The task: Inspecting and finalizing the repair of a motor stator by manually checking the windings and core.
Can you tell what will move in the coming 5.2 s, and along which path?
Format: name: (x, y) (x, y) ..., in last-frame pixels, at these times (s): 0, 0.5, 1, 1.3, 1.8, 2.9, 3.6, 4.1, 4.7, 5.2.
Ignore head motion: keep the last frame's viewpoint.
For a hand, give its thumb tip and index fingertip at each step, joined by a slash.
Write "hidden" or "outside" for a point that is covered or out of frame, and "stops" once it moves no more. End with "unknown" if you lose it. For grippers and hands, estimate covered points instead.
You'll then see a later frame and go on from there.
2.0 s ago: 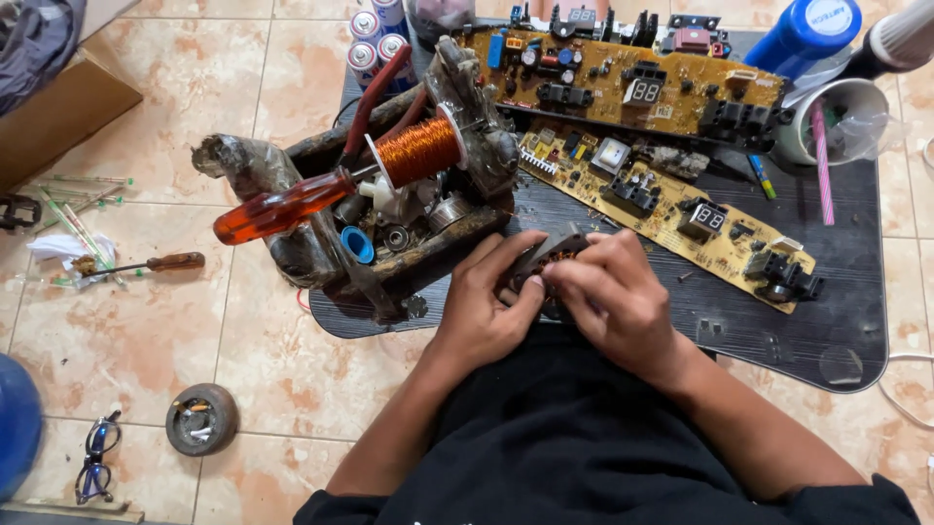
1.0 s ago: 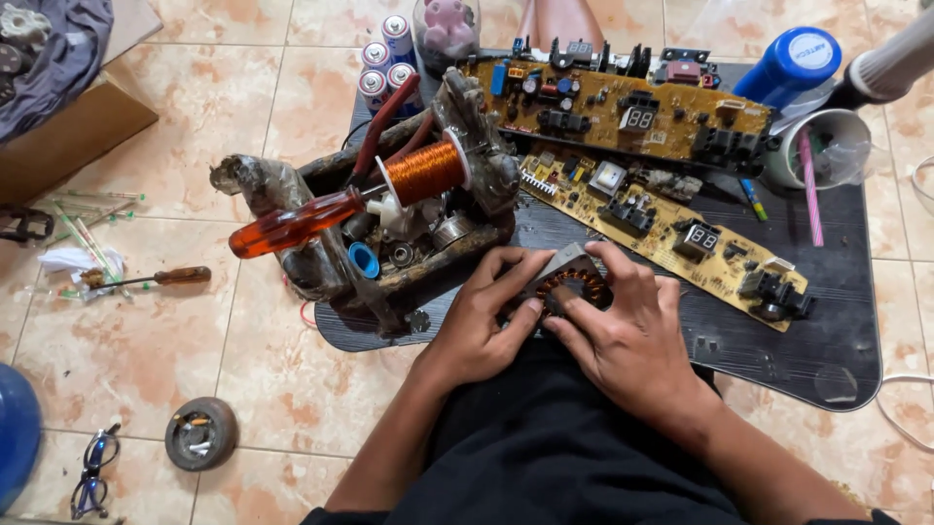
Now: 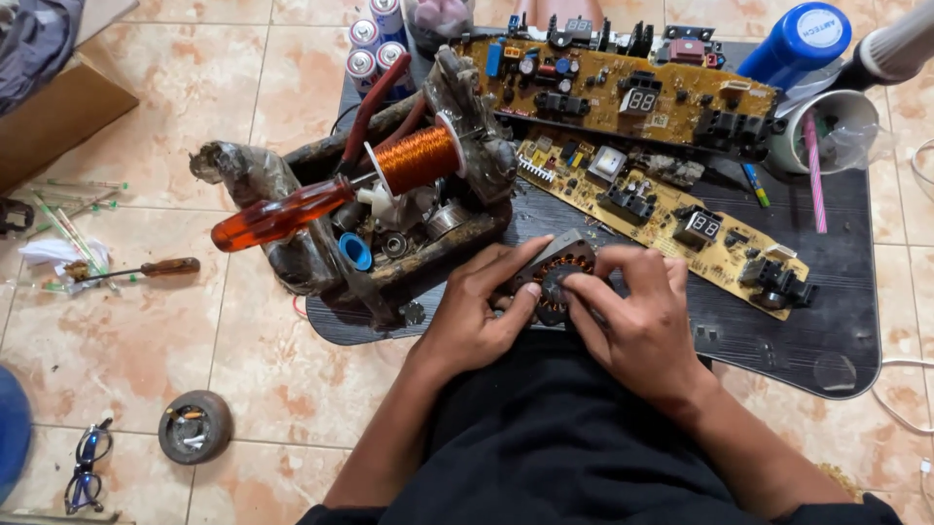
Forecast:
left hand: (530, 286)/(544, 233) (534, 285)/(538, 231) (534, 284)/(542, 231) (538, 285)/(543, 229) (536, 286)/(543, 230) (528, 274)/(539, 237) (530, 293)/(544, 239) (536, 292)/(550, 237) (538, 288)/(550, 239) (549, 297)/(549, 237)
right hand: (568, 288)/(569, 282) (569, 285)/(564, 278) (575, 274)/(579, 271) (565, 282)/(562, 276) (554, 282)/(550, 280) (562, 296)/(556, 289) (543, 311)/(562, 283) (547, 313)/(555, 287) (577, 282)/(574, 282) (564, 292)/(561, 292)

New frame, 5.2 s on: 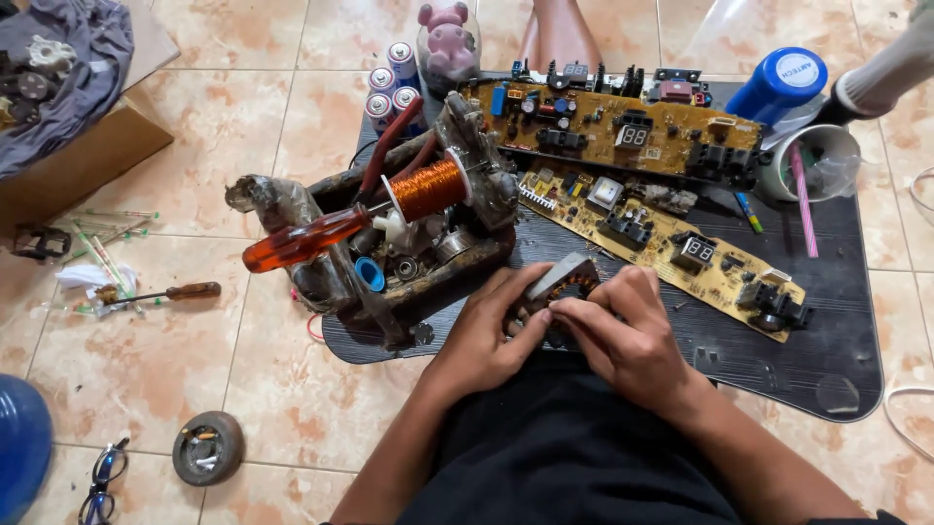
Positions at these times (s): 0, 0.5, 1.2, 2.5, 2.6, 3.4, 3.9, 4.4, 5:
left hand: (548, 313)/(549, 258) (537, 307)/(543, 261) (533, 302)/(541, 262) (535, 312)/(550, 261) (532, 311)/(547, 260) (540, 309)/(548, 261) (541, 305)/(557, 264) (534, 296)/(546, 265) (532, 309)/(547, 257)
right hand: (562, 309)/(559, 308) (553, 287)/(552, 282) (555, 339)/(559, 342) (541, 337)/(551, 316) (554, 327)/(555, 301) (552, 311)/(550, 306) (562, 280)/(570, 279) (560, 317)/(559, 298) (548, 321)/(550, 297)

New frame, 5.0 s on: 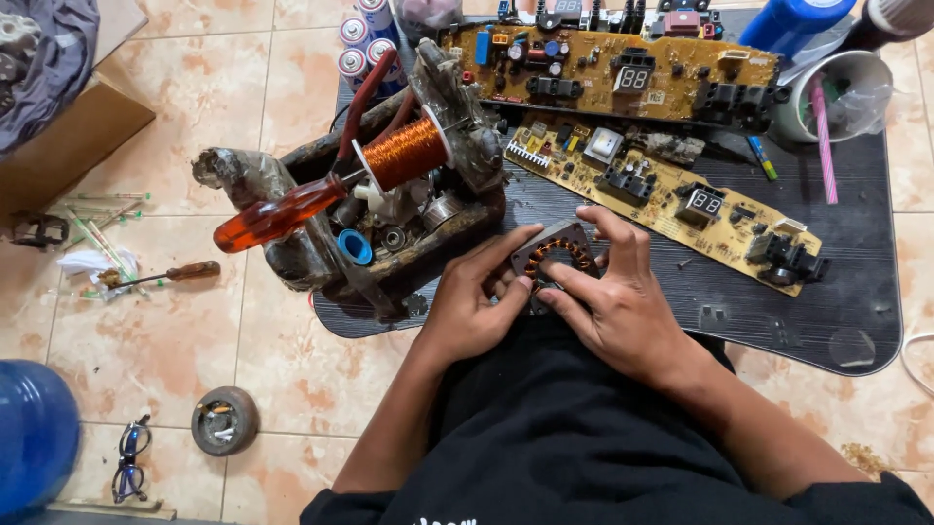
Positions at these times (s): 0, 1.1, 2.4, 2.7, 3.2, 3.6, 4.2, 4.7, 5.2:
square gray motor stator with copper windings: (558, 262) (558, 265) (554, 268) (543, 274) (537, 259) (547, 254) stops
right hand: (541, 290)/(543, 264) (560, 269)/(560, 266) (542, 251)/(550, 238) (538, 269)/(519, 241) (573, 277)/(551, 252) (534, 305)/(541, 255) (530, 304)/(542, 253) (530, 308)/(548, 262) (548, 294)/(557, 248)

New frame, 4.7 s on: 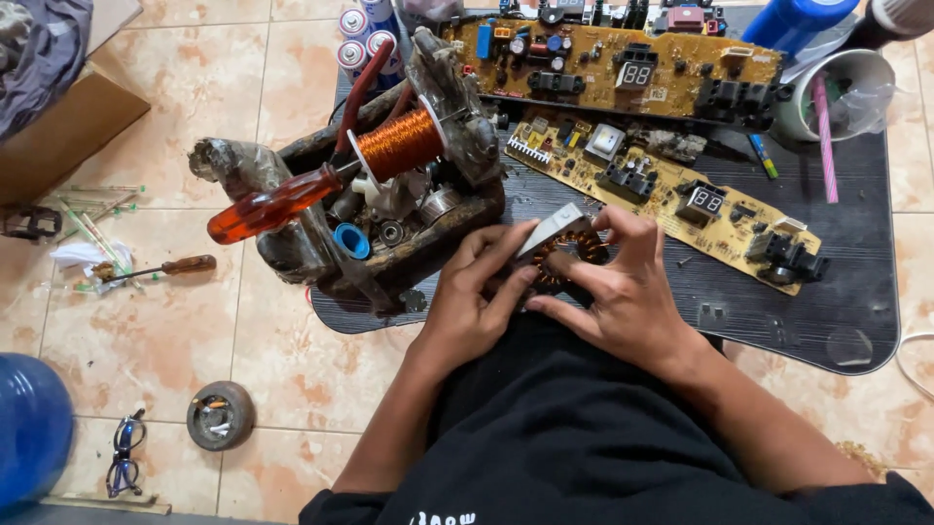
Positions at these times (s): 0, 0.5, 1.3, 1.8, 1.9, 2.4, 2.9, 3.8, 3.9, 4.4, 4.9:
square gray motor stator with copper windings: (560, 249) (556, 246) (555, 250) (559, 249) (559, 250) (545, 264) (546, 260) (556, 259) (559, 257) (556, 262) (553, 264)
right hand: (531, 304)/(549, 257) (550, 289)/(559, 243) (569, 247)/(574, 251) (561, 265)/(557, 268) (568, 254)/(564, 257) (536, 248)/(526, 244) (560, 263)/(556, 257) (536, 289)/(547, 261) (545, 289)/(547, 260) (566, 264)/(562, 265) (546, 249)/(543, 246)

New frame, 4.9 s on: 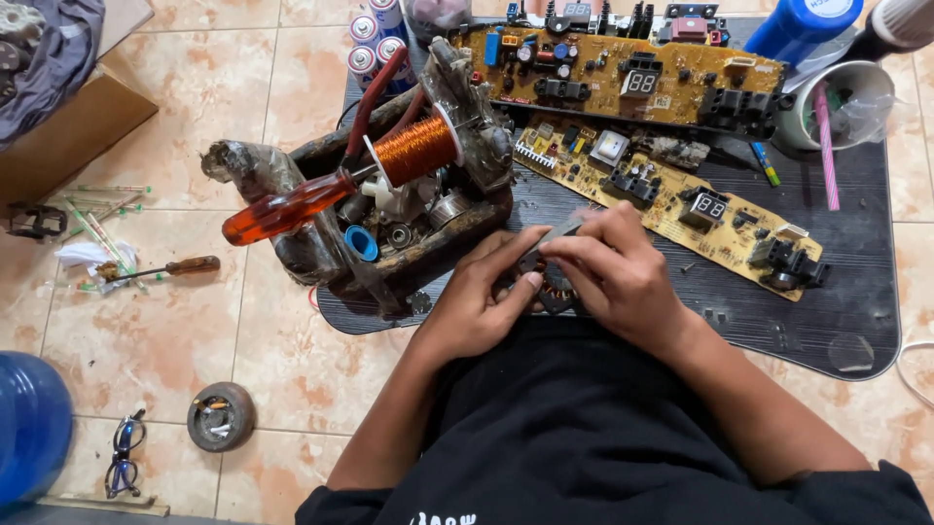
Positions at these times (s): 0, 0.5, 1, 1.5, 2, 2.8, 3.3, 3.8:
left hand: (537, 279)/(546, 222) (531, 267)/(536, 227) (528, 277)/(536, 230) (535, 285)/(544, 234) (535, 276)/(544, 228) (538, 283)/(549, 231) (535, 278)/(546, 228) (550, 282)/(559, 245)
right hand: (553, 250)/(549, 248) (557, 275)/(554, 270) (543, 296)/(556, 274) (544, 304)/(553, 272) (565, 279)/(566, 271) (561, 279)/(560, 277) (554, 254)/(551, 250) (546, 269)/(541, 264)

